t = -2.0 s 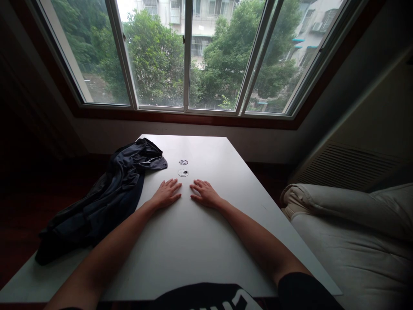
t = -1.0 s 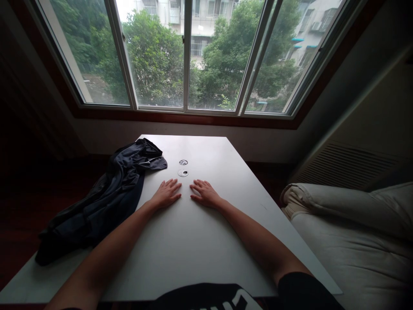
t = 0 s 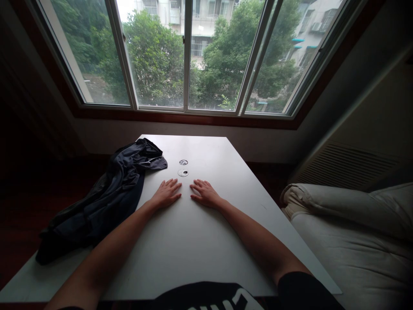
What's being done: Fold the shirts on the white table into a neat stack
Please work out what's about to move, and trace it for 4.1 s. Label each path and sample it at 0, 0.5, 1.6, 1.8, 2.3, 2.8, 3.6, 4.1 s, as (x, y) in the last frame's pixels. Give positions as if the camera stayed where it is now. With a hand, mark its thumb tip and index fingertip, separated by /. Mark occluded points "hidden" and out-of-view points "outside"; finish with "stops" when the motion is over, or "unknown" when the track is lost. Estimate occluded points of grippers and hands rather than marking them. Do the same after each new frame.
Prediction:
dark grey polo shirt: (129, 171) (129, 171) (127, 173) (137, 179) (161, 200) (166, 201) (168, 197) (168, 196)
left hand: (180, 195)/(182, 185) (158, 177)/(157, 171) (152, 173)/(151, 172) (178, 183)/(177, 182) (193, 197)/(196, 192) (159, 181)/(159, 180) (166, 184)/(164, 178) (163, 184)/(158, 185)

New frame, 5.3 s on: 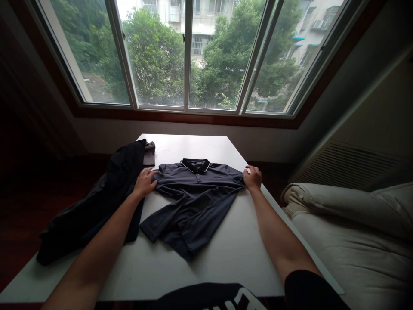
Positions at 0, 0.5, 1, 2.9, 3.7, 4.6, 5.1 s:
dark grey polo shirt: (194, 202) (194, 203) (192, 206) (208, 194) (197, 208) (199, 197) (199, 197)
left hand: (156, 181)/(158, 173) (148, 181)/(147, 182) (167, 171)/(165, 166) (107, 60)/(106, 60) unknown
right hand: (247, 171)/(246, 168) (245, 174)/(245, 177) (227, 171)/(230, 167) (297, 84)/(295, 96) (212, 168)/(212, 164) (210, 161)/(212, 158) (211, 170)/(209, 167)

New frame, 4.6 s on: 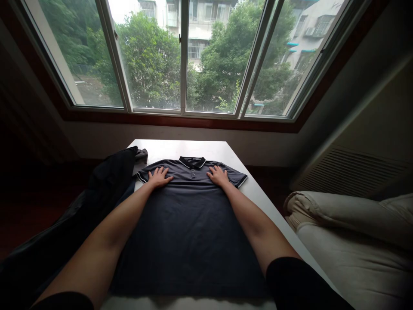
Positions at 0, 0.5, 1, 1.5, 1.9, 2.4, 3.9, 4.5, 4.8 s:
dark grey polo shirt: (190, 215) (190, 215) (190, 215) (190, 215) (198, 218) (198, 219) (195, 227) stops
left hand: (172, 178)/(168, 170) (184, 194)/(185, 184) (183, 249)/(188, 222) (185, 278)/(193, 241) outside/(221, 265) unknown
right hand: (207, 173)/(210, 169) (209, 185)/(206, 181) (218, 237)/(213, 217) (223, 235)/(217, 222) (244, 185)/(248, 189) (240, 175)/(242, 173) (211, 182)/(211, 178) stops

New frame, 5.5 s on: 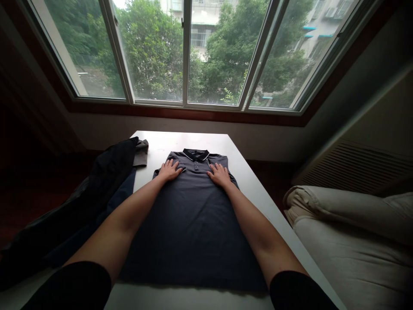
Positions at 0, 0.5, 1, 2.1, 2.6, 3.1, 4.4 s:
dark grey polo shirt: (195, 214) (195, 212) (195, 215) (193, 217) (188, 216) (178, 215) (194, 205)
left hand: (182, 168)/(178, 162) (174, 164)/(169, 160) (214, 215)/(220, 201) outside/(270, 306) (224, 285)/(226, 285) (192, 292)/(209, 289) (170, 166)/(171, 165)
right hand: (207, 172)/(211, 165) (211, 169)/(215, 163) (228, 166)/(229, 166) (229, 166)/(231, 164) (217, 156)/(219, 154) (200, 158)/(200, 157) (162, 231)/(161, 228)

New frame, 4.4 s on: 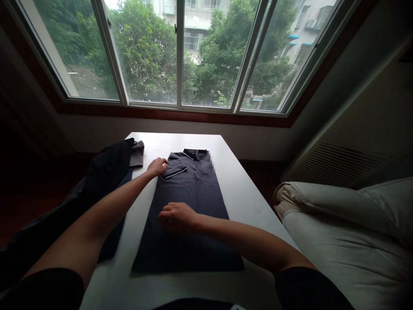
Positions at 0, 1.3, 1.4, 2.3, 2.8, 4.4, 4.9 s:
dark grey polo shirt: (190, 201) (198, 204) stops
left hand: (167, 165)/(168, 165) (173, 159)/(174, 157) unknown
right hand: (161, 225)/(160, 222) (190, 246)/(177, 247) (188, 251)/(176, 252) (201, 254)/(193, 256) (204, 248)/(202, 250) (231, 256)/(217, 239) (229, 244)/(220, 236)

